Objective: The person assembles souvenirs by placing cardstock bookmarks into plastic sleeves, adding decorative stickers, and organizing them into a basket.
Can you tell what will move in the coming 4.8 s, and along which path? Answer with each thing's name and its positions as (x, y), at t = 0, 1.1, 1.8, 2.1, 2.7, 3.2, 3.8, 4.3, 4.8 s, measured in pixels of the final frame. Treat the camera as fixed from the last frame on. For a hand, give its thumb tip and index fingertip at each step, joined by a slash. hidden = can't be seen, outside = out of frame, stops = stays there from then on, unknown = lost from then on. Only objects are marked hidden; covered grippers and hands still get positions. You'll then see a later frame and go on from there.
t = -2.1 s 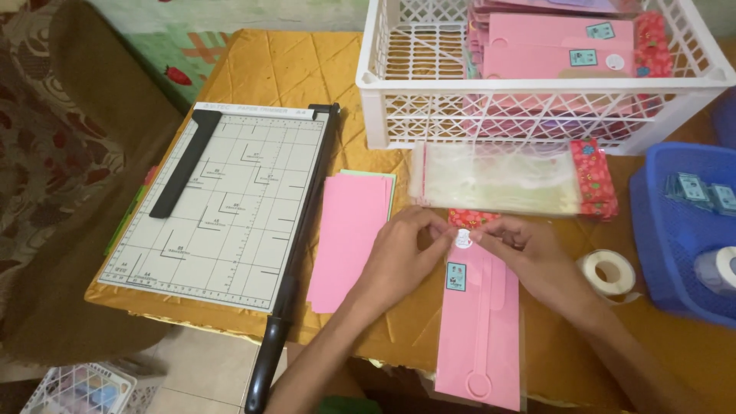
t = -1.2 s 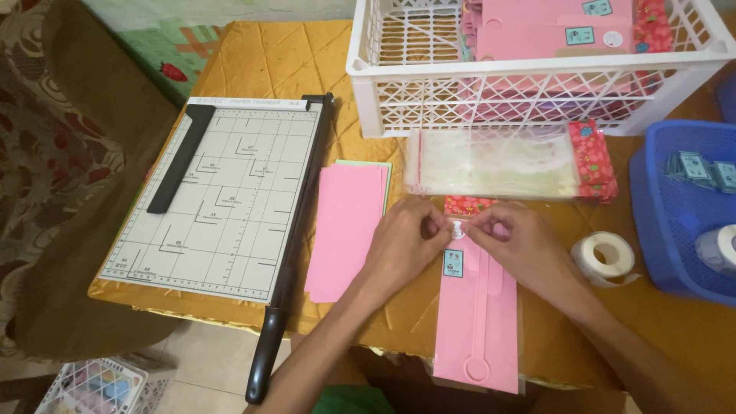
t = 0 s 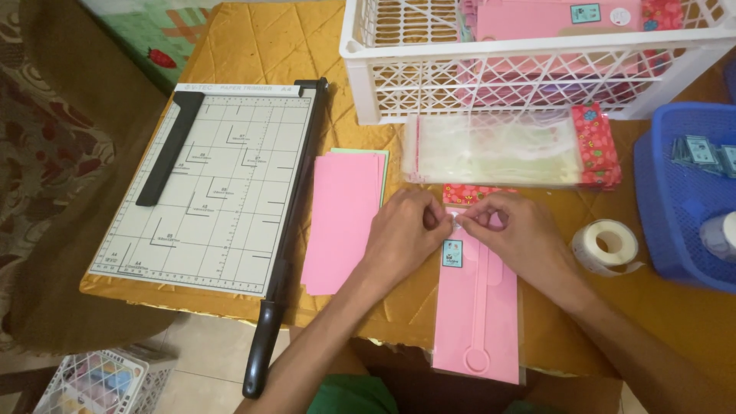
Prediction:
packaged pink bookmark with stickers: (477, 285) (477, 285) (477, 285) (477, 285) (477, 285) (477, 285) (496, 347) (501, 389) outside
left hand: (447, 227)/(440, 226) (445, 229)/(439, 226) (444, 222)/(438, 199) (444, 219)/(439, 201) (441, 230)/(437, 208) (428, 345)/(419, 368) outside outside outside
right hand: (464, 225)/(466, 219) (468, 224)/(469, 213) (463, 215)/(468, 198) (461, 213)/(466, 199) (467, 206)/(468, 195) (524, 330)/(527, 343) (509, 373)/(497, 343) outside/(544, 382) outside

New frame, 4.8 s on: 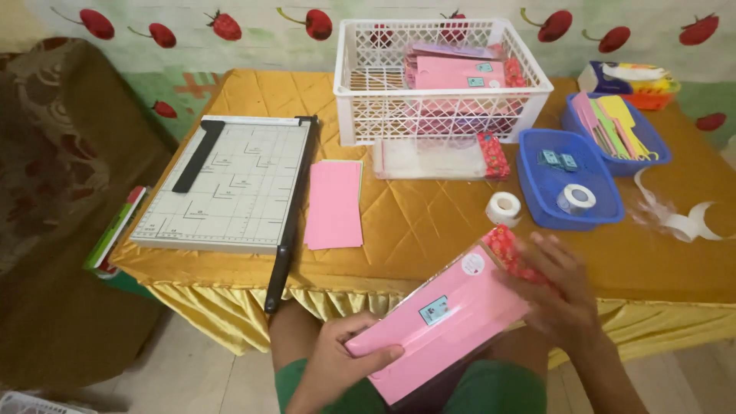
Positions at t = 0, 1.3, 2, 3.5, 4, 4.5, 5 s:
packaged pink bookmark with stickers: (446, 317) (446, 222) (470, 81) stops
left hand: (401, 347)/(391, 345) (380, 229)/(372, 210) (420, 76)/(396, 58) (428, 92)/(426, 92) (435, 80)/(426, 92) (429, 72)/(423, 68) (448, 219)/(446, 222)
right hand: (525, 289)/(504, 270) (513, 254)/(551, 205) (526, 99)/(515, 79) (488, 76)/(513, 89) (493, 74)/(493, 94) (523, 96)/(519, 77) (457, 263)/(457, 264)

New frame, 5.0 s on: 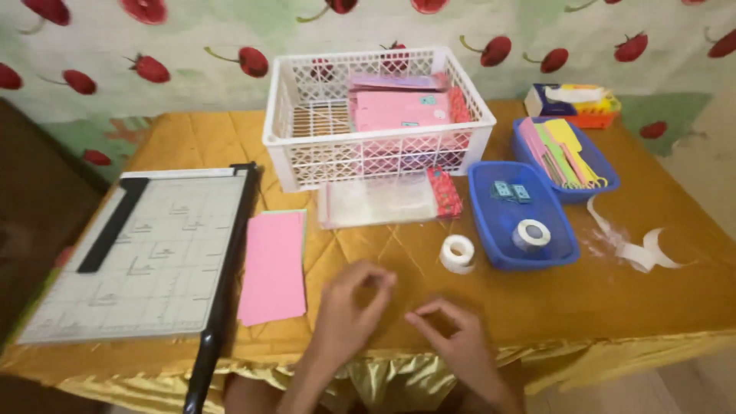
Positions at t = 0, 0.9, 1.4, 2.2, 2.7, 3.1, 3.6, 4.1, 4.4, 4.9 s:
clear plastic sleeve with red floral header: (389, 199) (389, 199) (389, 199) (393, 192) (390, 193) (380, 192) (369, 245) (372, 374) (372, 381) (357, 384)
left hand: (392, 278)/(392, 280) (315, 407)/(319, 390) (344, 234)/(348, 201) (358, 213)/(357, 215) (351, 208)/(352, 211) (336, 194)/(340, 189) (303, 284)/(297, 247) (358, 357)/(362, 350) (359, 389)/(351, 342) (358, 382)/(336, 367)
right hand: (413, 317)/(414, 317) (368, 375)/(373, 378) (395, 219)/(389, 196) (405, 213)/(398, 209) (406, 204)/(396, 203) (410, 196)/(403, 192) (393, 244)/(391, 260) (422, 388)/(400, 371) outside/(395, 408) (413, 413)/(410, 388)

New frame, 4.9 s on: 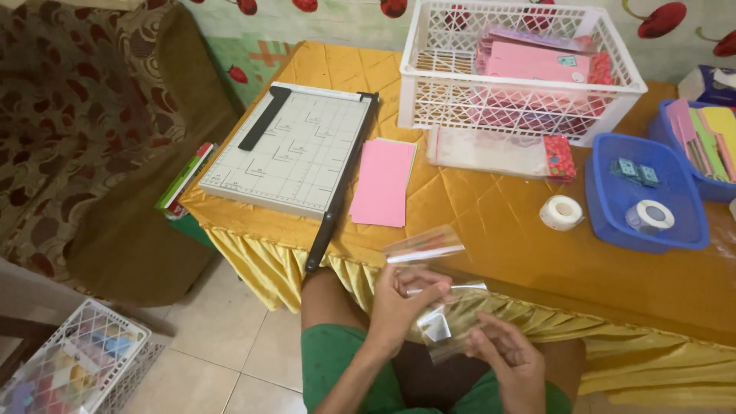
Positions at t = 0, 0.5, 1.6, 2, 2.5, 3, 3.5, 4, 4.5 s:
clear plastic sleeve with red floral header: (437, 293) (438, 268) (413, 290) (417, 290) (406, 295) (389, 298) (357, 289) (337, 285) (330, 290)
pink cardstock sheet: (383, 183) (383, 183) (383, 183) (383, 183) (383, 183) (383, 183) (383, 183) (383, 183) (398, 174)
left hand: (447, 284)/(427, 270) (434, 293)/(416, 249) (417, 287)/(402, 259) (410, 286)/(397, 271) (426, 305)/(426, 277) (404, 306)/(397, 276) (389, 308)/(375, 263) (368, 300)/(350, 263) (361, 304)/(344, 269)
right hand: (478, 336)/(478, 317) (477, 340)/(467, 324) (457, 340)/(472, 303) (489, 337)/(464, 331) (447, 350)/(446, 332) (438, 341)/(441, 307) (454, 330)/(444, 297) (387, 207)/(415, 195) (409, 194)/(417, 202)

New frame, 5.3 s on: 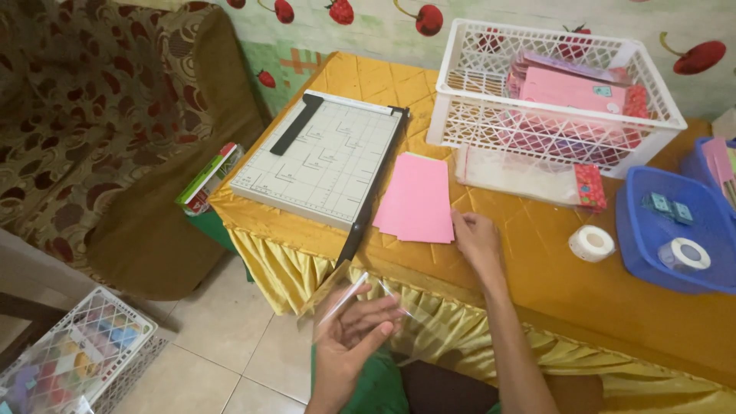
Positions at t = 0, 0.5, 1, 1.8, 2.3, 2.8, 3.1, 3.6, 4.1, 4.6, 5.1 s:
clear plastic sleeve with red floral header: (368, 310) (365, 313) (362, 311) (437, 263) (463, 280) (485, 281) (490, 291) (505, 297) (500, 304) (494, 288) (489, 283)
pink cardstock sheet: (423, 199) (425, 196) (429, 193) (526, 359) (516, 363) (509, 371) (504, 368) (498, 350) (495, 332) (491, 319) (485, 318)
left hand: (393, 325)/(374, 289) (389, 329)/(372, 293) (389, 326)/(371, 289) (458, 281)/(436, 226) (485, 305)/(475, 238) (500, 304)/(506, 258) (512, 320)/(520, 261) (518, 309)/(523, 257) (511, 317)/(513, 294) (505, 312)/(501, 297) (498, 296)/(494, 266)
right hand: (450, 211)/(447, 225) (442, 211)/(450, 228) (452, 206)/(461, 227) (569, 377)/(573, 366) (558, 393)/(564, 374) (559, 397)/(554, 378) (556, 398)/(552, 375) (541, 387)/(541, 375) (508, 390)/(522, 378) (502, 393)/(514, 376) (504, 387)/(511, 370)

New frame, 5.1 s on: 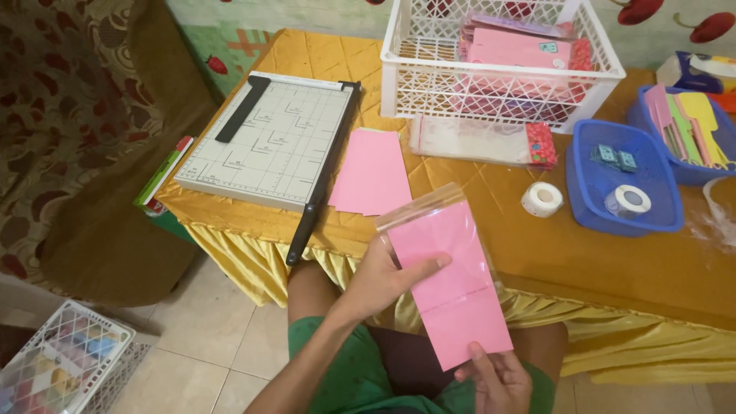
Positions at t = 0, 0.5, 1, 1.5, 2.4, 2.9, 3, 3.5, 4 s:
clear plastic sleeve with red floral header: (439, 250) (452, 247) (463, 269) (473, 268) (476, 277) (471, 276) (476, 279) (472, 277) (468, 272)
pink cardstock sheet: (452, 285) (459, 280) (470, 284) (476, 283) (478, 294) (473, 291) (477, 291) (473, 286) (468, 281)
left hand: (446, 260)/(445, 233) (464, 294)/(460, 271) (472, 299)/(469, 269) (486, 315)/(489, 303) (467, 282)/(463, 251) (468, 285)/(464, 258) (471, 288)/(468, 261) (463, 285)/(462, 258) (461, 292)/(458, 266)
right hand: (473, 348)/(479, 332) (474, 345)/(481, 328) (488, 371)/(493, 354) (485, 358)/(485, 357) (470, 362)/(471, 358) (473, 358)/(488, 346) (474, 357)/(493, 343) (472, 352)/(485, 340) (457, 343)/(463, 334)

